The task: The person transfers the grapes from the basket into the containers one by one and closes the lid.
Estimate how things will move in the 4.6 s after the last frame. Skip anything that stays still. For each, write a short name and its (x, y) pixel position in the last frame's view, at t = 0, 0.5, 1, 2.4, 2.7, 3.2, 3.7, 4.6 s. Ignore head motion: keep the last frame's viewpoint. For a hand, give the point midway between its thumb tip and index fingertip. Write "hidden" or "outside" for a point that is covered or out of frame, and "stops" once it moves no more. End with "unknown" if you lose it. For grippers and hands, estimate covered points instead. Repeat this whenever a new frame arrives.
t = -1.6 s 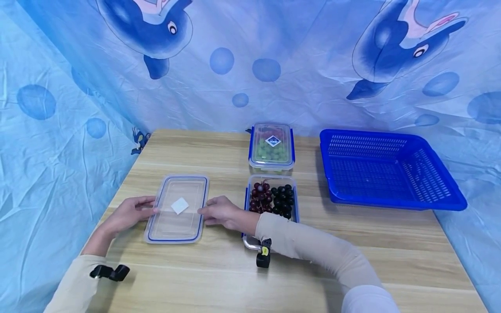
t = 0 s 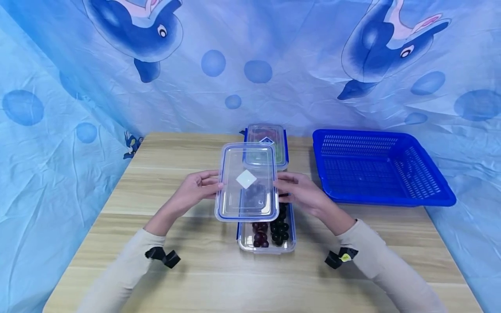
clear plastic lid with blue seal and diamond label: (247, 182) (264, 177) (269, 162) (268, 191) (268, 196) (267, 202) (266, 207) (266, 212)
left hand: (216, 179) (234, 176) (237, 171) (238, 182) (240, 190) (240, 197) (240, 203) (239, 206)
right hand: (269, 180) (285, 179) (289, 167) (290, 178) (288, 186) (285, 192) (284, 195) (284, 201)

